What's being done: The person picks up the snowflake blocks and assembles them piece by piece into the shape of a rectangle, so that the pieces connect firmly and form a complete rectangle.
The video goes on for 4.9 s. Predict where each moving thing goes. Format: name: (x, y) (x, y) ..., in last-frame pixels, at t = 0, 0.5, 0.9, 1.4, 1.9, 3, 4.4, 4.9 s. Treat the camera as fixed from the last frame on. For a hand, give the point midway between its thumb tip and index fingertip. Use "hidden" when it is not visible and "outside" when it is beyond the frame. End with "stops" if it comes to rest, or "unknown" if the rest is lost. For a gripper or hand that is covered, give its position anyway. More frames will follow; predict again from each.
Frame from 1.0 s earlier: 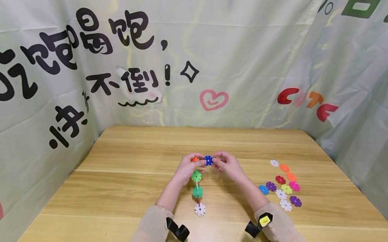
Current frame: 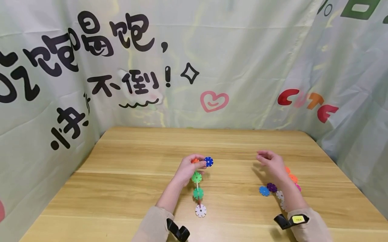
white snowflake block: (275, 164) (275, 164) (275, 164) (276, 164) (274, 165) (253, 160) (217, 163) (217, 164)
right hand: (261, 154) (281, 156) (280, 163) (280, 167) (280, 165) (256, 157) (221, 163) (220, 164)

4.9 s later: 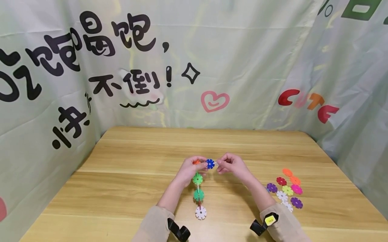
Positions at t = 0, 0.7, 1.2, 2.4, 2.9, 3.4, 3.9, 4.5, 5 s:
right hand: (221, 163) (220, 165) (219, 166) (221, 162) (230, 157) (263, 157) (291, 161) (293, 171) (293, 173)

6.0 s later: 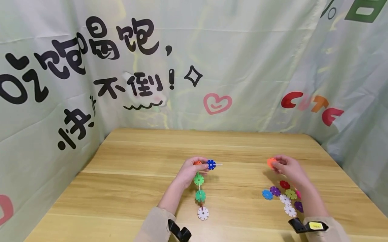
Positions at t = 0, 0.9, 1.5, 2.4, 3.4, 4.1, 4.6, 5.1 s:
multicolored snowflake block assembly: (199, 180) (200, 181) (200, 181) (200, 182) (203, 182) (206, 193) stops
white snowflake block: (218, 165) (219, 165) (219, 164) (219, 166) (220, 164) (213, 169) (208, 172) (205, 170)
orange snowflake block: (272, 163) (240, 160) (230, 164) (227, 166) (227, 162) (218, 164) (213, 166) (208, 163)
right hand: (276, 161) (243, 161) (233, 166) (230, 166) (230, 163) (221, 164) (217, 166) (223, 164)

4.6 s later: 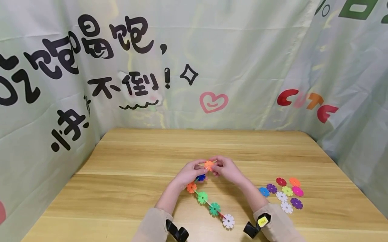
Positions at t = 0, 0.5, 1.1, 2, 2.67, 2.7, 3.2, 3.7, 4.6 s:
white snowflake block: (205, 171) (202, 169) (198, 167) stops
orange snowflake block: (209, 165) (205, 163) (201, 161) stops
orange snowflake block: (295, 182) (295, 182) (295, 182) (295, 182) (294, 181) (294, 182) (294, 180) (290, 173) (255, 162)
left hand: (211, 166) (207, 164) (203, 162) stops
right hand: (213, 165) (220, 163) (245, 164) (296, 168) (297, 181) (297, 181) (298, 180) (292, 172) (256, 160)

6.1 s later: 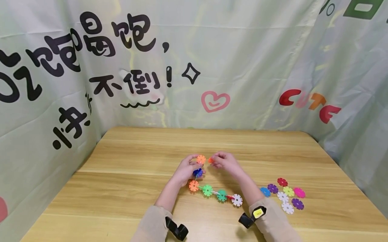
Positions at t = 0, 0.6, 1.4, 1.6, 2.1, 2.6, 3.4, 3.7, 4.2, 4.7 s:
orange snowflake block: (212, 161) (209, 160) (208, 163) (208, 163) (205, 164) (204, 163) (201, 161) stops
right hand: (215, 159) (213, 160) (212, 164) (212, 164) (210, 164) (210, 162) (225, 160) (240, 160) (271, 163) (286, 172)

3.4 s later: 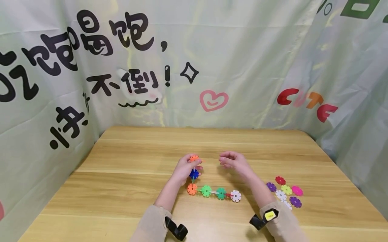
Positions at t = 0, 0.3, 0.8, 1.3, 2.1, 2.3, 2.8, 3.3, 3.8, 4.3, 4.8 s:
red snowflake block: (280, 180) (280, 180) (280, 180) (280, 180) (281, 180) (280, 180) (280, 180) (275, 175) (258, 167) (235, 162) (217, 160)
right hand: (224, 159) (238, 159) (269, 161) (284, 171) (284, 182) (283, 181) (283, 182) (277, 174) (259, 168) (239, 162) (221, 161)

